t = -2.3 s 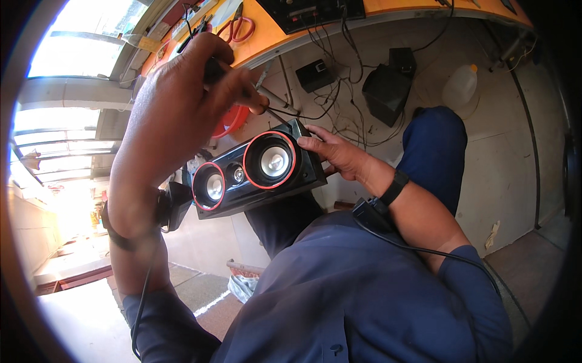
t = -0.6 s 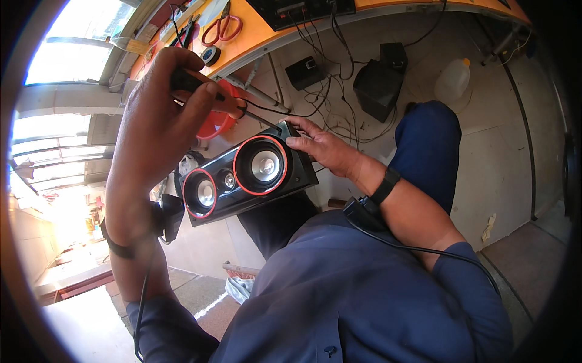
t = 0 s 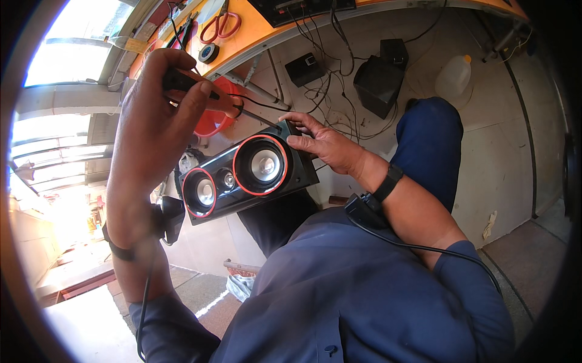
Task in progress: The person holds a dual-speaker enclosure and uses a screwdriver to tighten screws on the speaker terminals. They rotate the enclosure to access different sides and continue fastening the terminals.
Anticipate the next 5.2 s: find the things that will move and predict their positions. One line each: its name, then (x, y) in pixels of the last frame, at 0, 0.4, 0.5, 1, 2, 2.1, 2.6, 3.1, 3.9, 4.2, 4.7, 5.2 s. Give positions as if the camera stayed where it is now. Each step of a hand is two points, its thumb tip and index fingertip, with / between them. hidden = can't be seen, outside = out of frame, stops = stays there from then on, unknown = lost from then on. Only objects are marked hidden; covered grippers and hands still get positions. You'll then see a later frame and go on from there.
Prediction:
screwdriver with orange and black handle: (227, 103) (231, 100) (235, 102) (239, 101) (245, 105) (248, 109) (250, 110) (249, 97) (248, 104) (251, 106) stops
left hand: (202, 84)/(192, 66) (218, 82)/(195, 62) (220, 81)/(194, 59) (221, 80)/(198, 53) (224, 87)/(215, 54) (223, 89)/(223, 52) (221, 92)/(230, 65) (234, 90)/(236, 64) (232, 95)/(234, 64) (245, 98)/(249, 62) (248, 96)/(245, 72) (218, 94)/(233, 64)

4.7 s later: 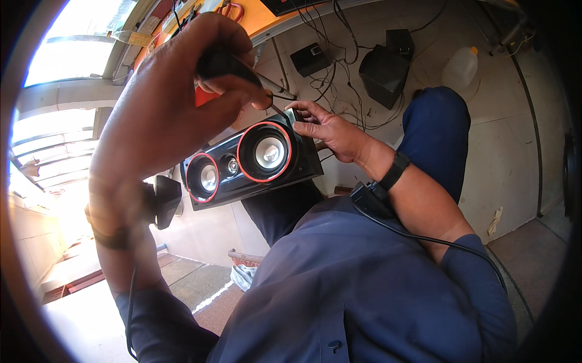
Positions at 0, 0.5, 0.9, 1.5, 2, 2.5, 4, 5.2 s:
screwdriver with orange and black handle: (254, 92) (255, 92) (255, 91) (256, 92) (257, 93) (255, 93) (254, 95) (241, 88)
left hand: (247, 79)/(244, 56) (219, 78)/(233, 49) (231, 80)/(233, 51) (245, 83)/(244, 51) (246, 76)/(249, 52) (235, 81)/(236, 57) (235, 80)/(227, 59) (191, 82)/(182, 51)

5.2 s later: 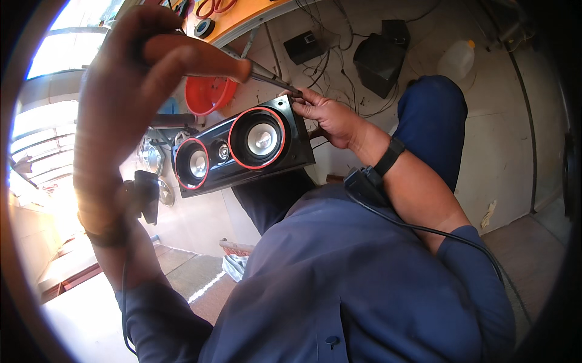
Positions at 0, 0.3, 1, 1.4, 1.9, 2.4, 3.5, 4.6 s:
black dual-speaker enclosure with red rings: (233, 153) (234, 153) (244, 150) (245, 150) (245, 153) (236, 159) (230, 156) (230, 159)
screwdriver with orange and black handle: (232, 67) (118, 126) (180, 190) (180, 187) (182, 186) (176, 190) (169, 191) (362, 1)
left hand: (180, 61)/(173, 30) (97, 142)/(96, 133) (184, 178)/(182, 165) (187, 178)/(183, 160) (186, 178)/(184, 162) (180, 182)/(181, 165) (164, 178)/(163, 166) (343, 8)/outside
right hand: (292, 103)/(281, 97) (296, 101)/(283, 95) (318, 101)/(304, 86) (319, 102)/(306, 87) (317, 105)/(304, 93) (299, 110)/(285, 104) (288, 118)/(279, 103) (279, 120)/(269, 108)

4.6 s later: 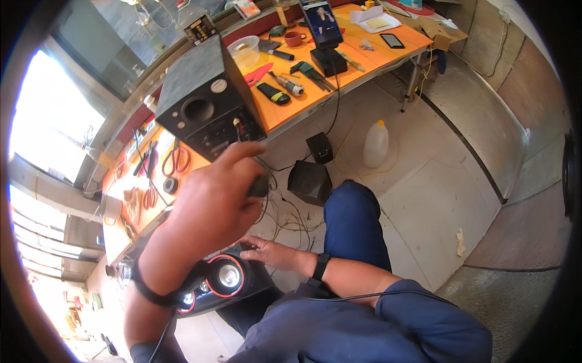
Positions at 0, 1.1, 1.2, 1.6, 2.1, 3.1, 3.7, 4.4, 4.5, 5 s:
black dual-speaker enclosure with red rings: (211, 288) (211, 273) (210, 272) (209, 269) (209, 269) (212, 274) (215, 281) (218, 280) (218, 281) (223, 279)
screwdriver with orange and black handle: (259, 187) hidden hidden hidden hidden (199, 19) (117, 225) (195, 260) (205, 259) (211, 252)
left hand: (251, 194)/(255, 176) (313, 60)/(312, 51) (311, 58)/(311, 50) (305, 56)/(309, 46) (293, 26)/(296, 19) outside (119, 200)/(119, 179) (190, 264)/(165, 243) (200, 259)/(173, 240) (212, 250)/(185, 234)
right hand: (240, 255)/(231, 246) (237, 245)/(230, 239) (237, 243)/(229, 238) (237, 241)/(229, 237) (237, 240)/(229, 236) (242, 244)/(233, 239) (249, 250)/(238, 240) (254, 245)/(245, 237) stops

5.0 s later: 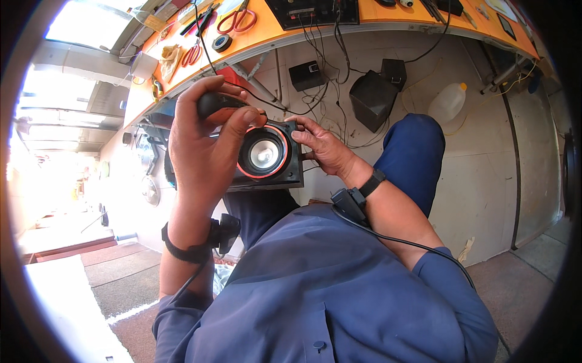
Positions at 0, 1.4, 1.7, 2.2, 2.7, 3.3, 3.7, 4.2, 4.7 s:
screwdriver with orange and black handle: (247, 113) (264, 92) (270, 95) (101, 173) (125, 198) stops
left hand: (250, 111)/(222, 81) (268, 81)/(261, 55) (270, 83)/(267, 56) (73, 170)/(80, 153) (107, 196)/(97, 179) stops

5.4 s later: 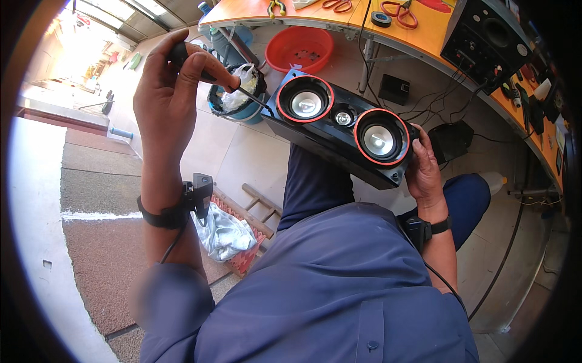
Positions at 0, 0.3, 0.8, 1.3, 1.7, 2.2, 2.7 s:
black dual-speaker enclosure with red rings: (340, 127) (340, 127) (339, 127) (332, 126) (326, 128) (317, 132) (313, 132)
screwdriver with orange and black handle: (228, 80) (229, 82) (229, 81) (234, 152) (256, 148) (244, 166) (243, 165)
left hand: (193, 58)/(196, 23) (195, 59)/(199, 22) (190, 57)/(195, 30) (245, 112)/(245, 111) (258, 129)/(257, 129) (237, 117)/(255, 128) (237, 116)/(256, 126)
right hand: (416, 141)/(410, 123) (417, 141)/(411, 123) (416, 140)/(410, 122) (404, 143)/(400, 125) (398, 144)/(395, 126) (392, 147)/(386, 128) (386, 148)/(380, 129)

